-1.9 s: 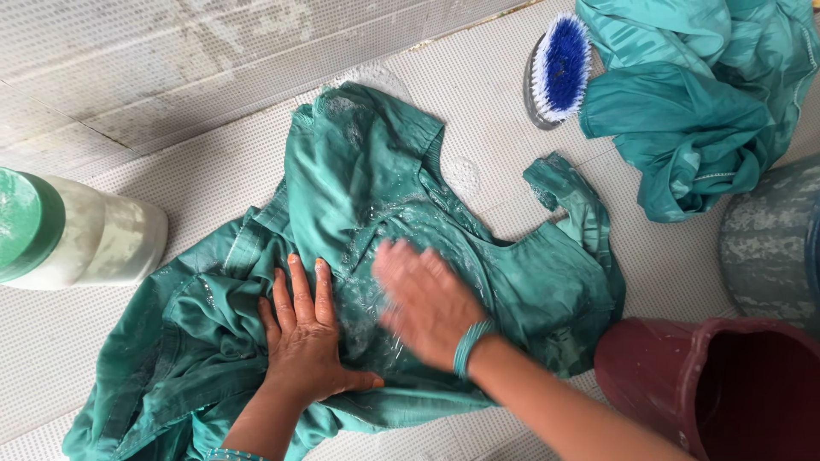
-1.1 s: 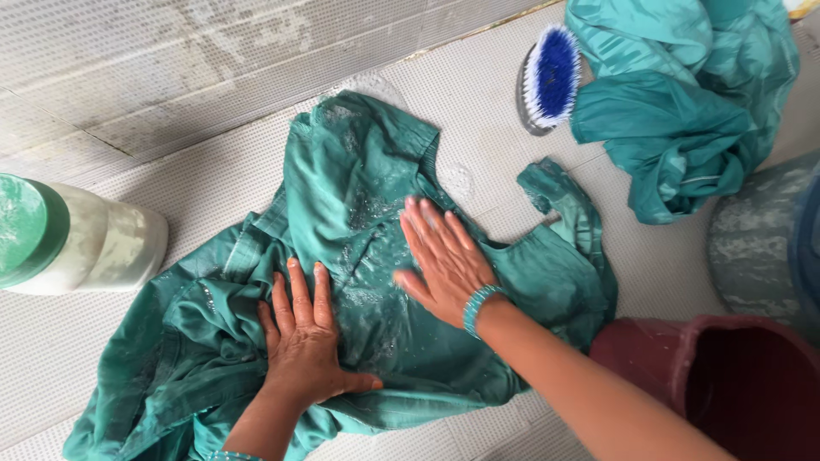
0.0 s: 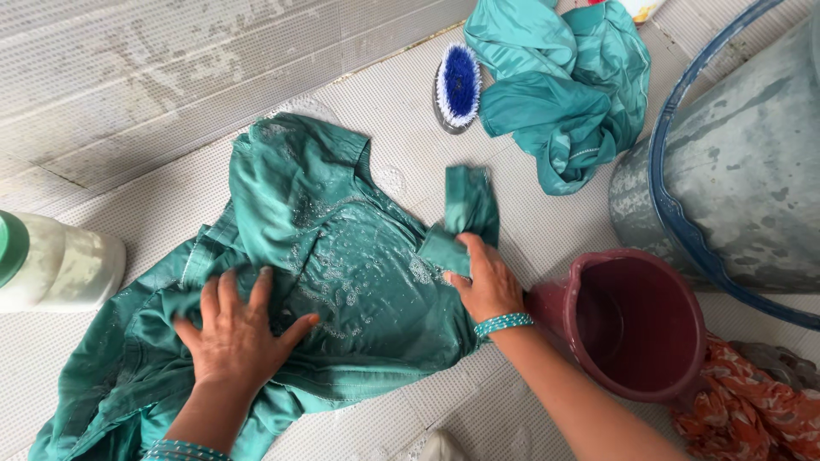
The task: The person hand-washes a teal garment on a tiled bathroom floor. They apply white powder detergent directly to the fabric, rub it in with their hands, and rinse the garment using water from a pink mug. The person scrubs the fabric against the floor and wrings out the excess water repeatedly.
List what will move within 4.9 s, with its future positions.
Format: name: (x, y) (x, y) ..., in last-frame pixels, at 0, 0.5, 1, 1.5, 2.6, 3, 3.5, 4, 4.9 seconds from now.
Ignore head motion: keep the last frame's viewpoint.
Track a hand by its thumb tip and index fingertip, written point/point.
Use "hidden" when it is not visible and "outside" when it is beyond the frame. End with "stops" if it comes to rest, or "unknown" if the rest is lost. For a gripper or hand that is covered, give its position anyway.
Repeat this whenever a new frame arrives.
wet teal-green garment: (301, 307) (304, 311) (321, 307) (328, 273) (329, 286) (285, 318) (284, 314) (280, 306) (283, 321)
left hand: (316, 325)/(264, 269) (339, 348)/(291, 321) (270, 234)/(239, 231) (302, 208)/(320, 214) (323, 180)/(304, 173) (339, 258)/(339, 255) (322, 258)/(327, 269) (306, 191)/(293, 206) (333, 260)/(336, 267)
right hand: (448, 276)/(466, 231) (422, 190)/(430, 146) (374, 212)/(410, 175) (347, 185)/(349, 199) (335, 181)/(341, 171) (347, 249)/(347, 245) (334, 248)/(344, 247) (327, 197)/(338, 195) (338, 257)/(344, 264)

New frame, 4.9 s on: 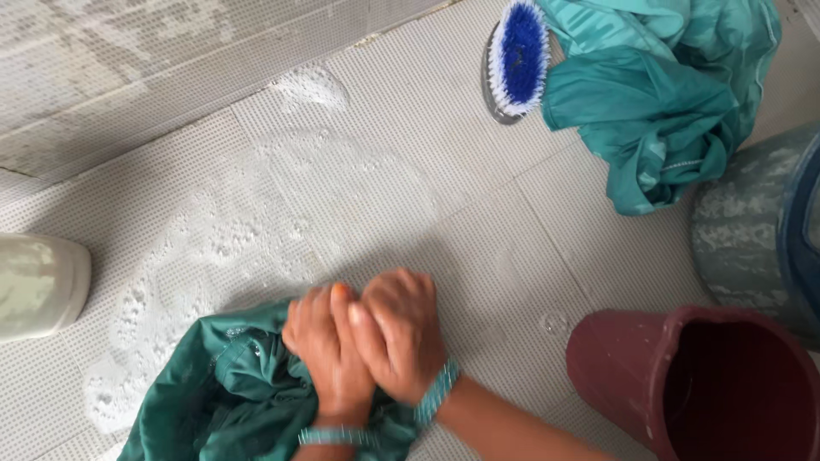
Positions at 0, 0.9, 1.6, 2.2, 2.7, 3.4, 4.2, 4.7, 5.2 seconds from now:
wet teal-green garment: (275, 378) (304, 365) (281, 384) (310, 374) (323, 394) (339, 374) (358, 298) (359, 292) (357, 290)
dark pink plastic mug: (705, 388) (705, 388) (705, 388) (705, 388) (705, 388) (705, 388) (705, 388) (705, 388) (698, 368)
left hand: (345, 291)/(349, 292) (336, 205)/(326, 200) (401, 315)/(370, 295) (356, 235)/(351, 267) (368, 345)/(334, 246) (365, 232)/(339, 214) (298, 307)/(303, 225) (405, 341)/(380, 257) (472, 375)/(454, 294)
right hand: (353, 300)/(360, 305) (343, 211)/(350, 203) (371, 343)/(383, 313) (350, 320)/(376, 266) (422, 263)/(447, 248) (474, 262)/(489, 202) (476, 364)/(466, 360) (583, 407)/(595, 328) (632, 431)/(717, 349)

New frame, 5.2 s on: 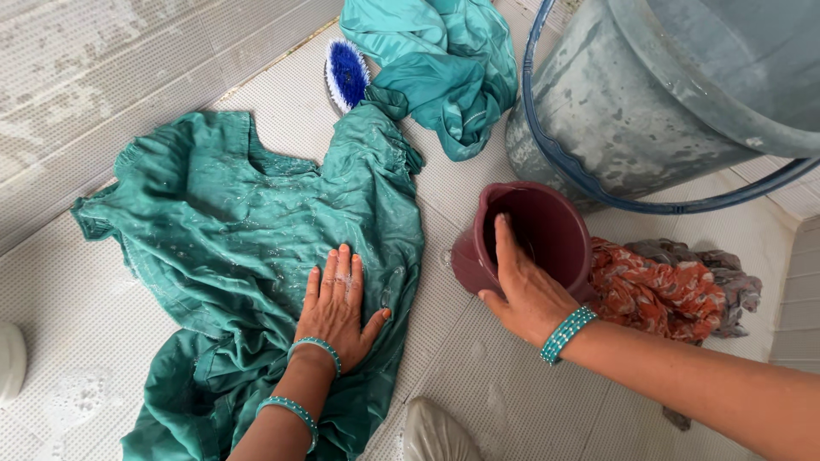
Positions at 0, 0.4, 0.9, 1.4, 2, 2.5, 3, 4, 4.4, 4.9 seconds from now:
wet teal-green garment: (275, 275) (279, 273) (271, 263) (271, 262) (273, 274) (277, 278) (281, 302) (284, 293) (281, 295) (291, 285)
dark pink plastic mug: (528, 246) (483, 232) (436, 239) (428, 244) (448, 238) (516, 242) (532, 259) stops
left hand: (386, 310)/(352, 256) (375, 288)/(347, 237) (377, 277)/(354, 232) (359, 264)/(326, 225) (355, 269)/(323, 225) (342, 282)/(302, 239) (245, 301)/(179, 278) (230, 306)/(188, 280) (228, 307)/(186, 280) (231, 307)/(153, 294)
right hand: (483, 287)/(497, 211) (465, 287)/(443, 249) (403, 309)/(398, 275) (397, 323)/(390, 300) (423, 303)/(407, 264) (479, 287)/(493, 262) (322, 232)/(319, 209) (313, 264)/(321, 219) (295, 318)/(286, 262) (224, 328)/(193, 288)

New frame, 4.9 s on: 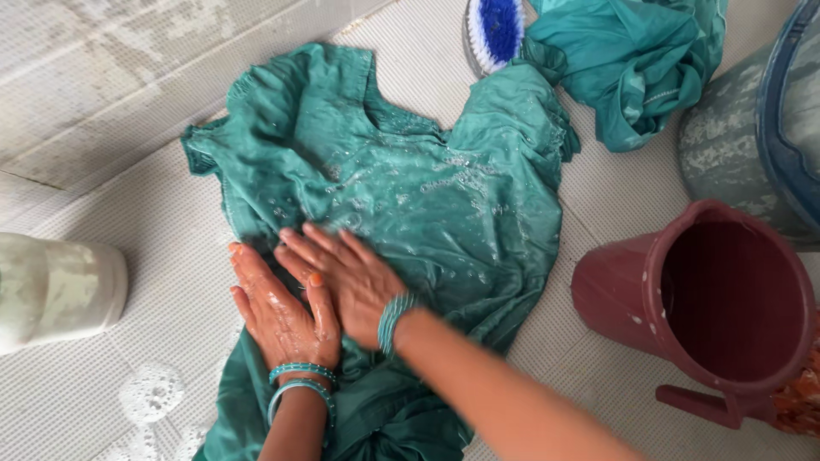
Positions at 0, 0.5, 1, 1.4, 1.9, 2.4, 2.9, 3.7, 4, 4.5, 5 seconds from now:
wet teal-green garment: (384, 262) (381, 257) (383, 259) (375, 270) (376, 311) (390, 321) (390, 319) (400, 306) (388, 291) (382, 297) (379, 311)
left hand: (318, 275)/(243, 246) (331, 276)/(252, 244) (330, 274)/(254, 244) (325, 275)/(258, 246) (320, 243)/(250, 218) (358, 298)/(313, 253) (337, 266)/(269, 235) (302, 146)/(283, 131) (251, 136)/(235, 134) (193, 145)/(201, 150) (283, 229)/(304, 224)
right hand: (308, 297)/(283, 247) (345, 247)/(360, 191) (410, 199)/(439, 154) (364, 275)/(366, 217) (350, 341)/(355, 331) (327, 312)/(361, 238) (401, 262)/(409, 224) (407, 183)/(413, 170) (439, 148)/(443, 138) (442, 164)/(428, 131) (404, 139)/(400, 129)

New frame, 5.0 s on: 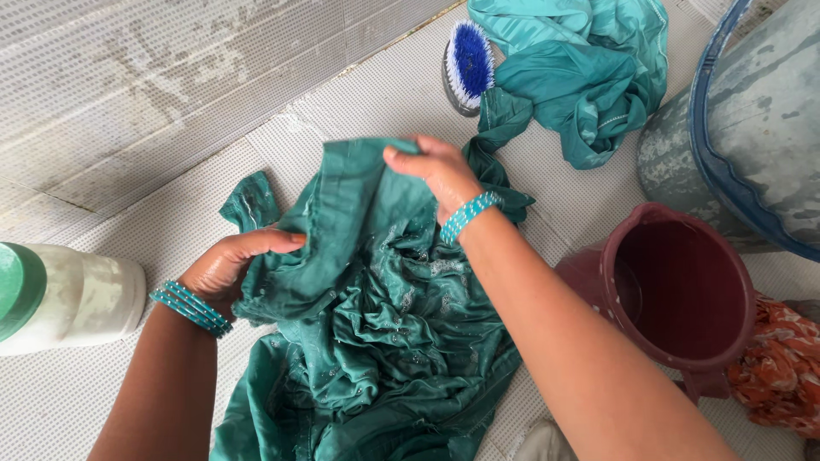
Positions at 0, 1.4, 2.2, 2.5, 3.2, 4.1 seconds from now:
wet teal-green garment: (378, 307) (390, 310) (386, 329) (387, 324) (388, 318) (382, 332)
left hand: (292, 235)/(309, 235) (320, 239)/(277, 225) (329, 241)/(314, 236) (288, 246)/(298, 238) (298, 284)/(333, 247) (387, 259)/(330, 225)
right hand: (392, 156)/(389, 149) (386, 243)/(389, 209) (406, 318)/(397, 314) (431, 248)/(428, 204) (449, 176)/(447, 135) (393, 229)/(413, 199)

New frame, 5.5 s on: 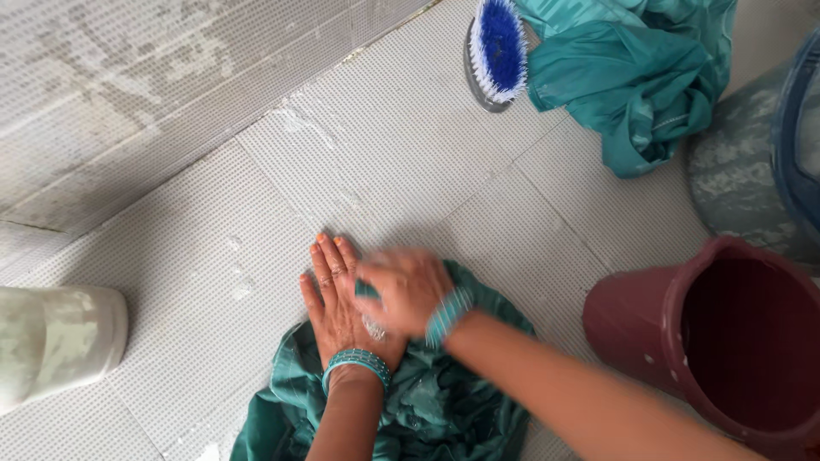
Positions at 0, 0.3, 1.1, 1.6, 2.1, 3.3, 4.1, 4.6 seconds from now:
wet teal-green garment: (397, 371) (395, 361) (401, 363) (403, 375) (383, 422) (385, 373) (403, 350) (408, 331)
left hand: (399, 296)/(339, 237) (391, 282)/(335, 236) (381, 280)/(337, 227) (400, 278)/(341, 231) (349, 309)/(318, 259) (329, 238)/(349, 253) (347, 269)/(329, 255) (296, 210)/(301, 220)
right hand: (351, 289)/(360, 272) (340, 219)/(365, 218) (339, 297)/(357, 298) (345, 237)/(348, 204) (429, 398)/(374, 296) (384, 248)/(388, 248) (361, 267)/(371, 256) (333, 214)/(353, 215)

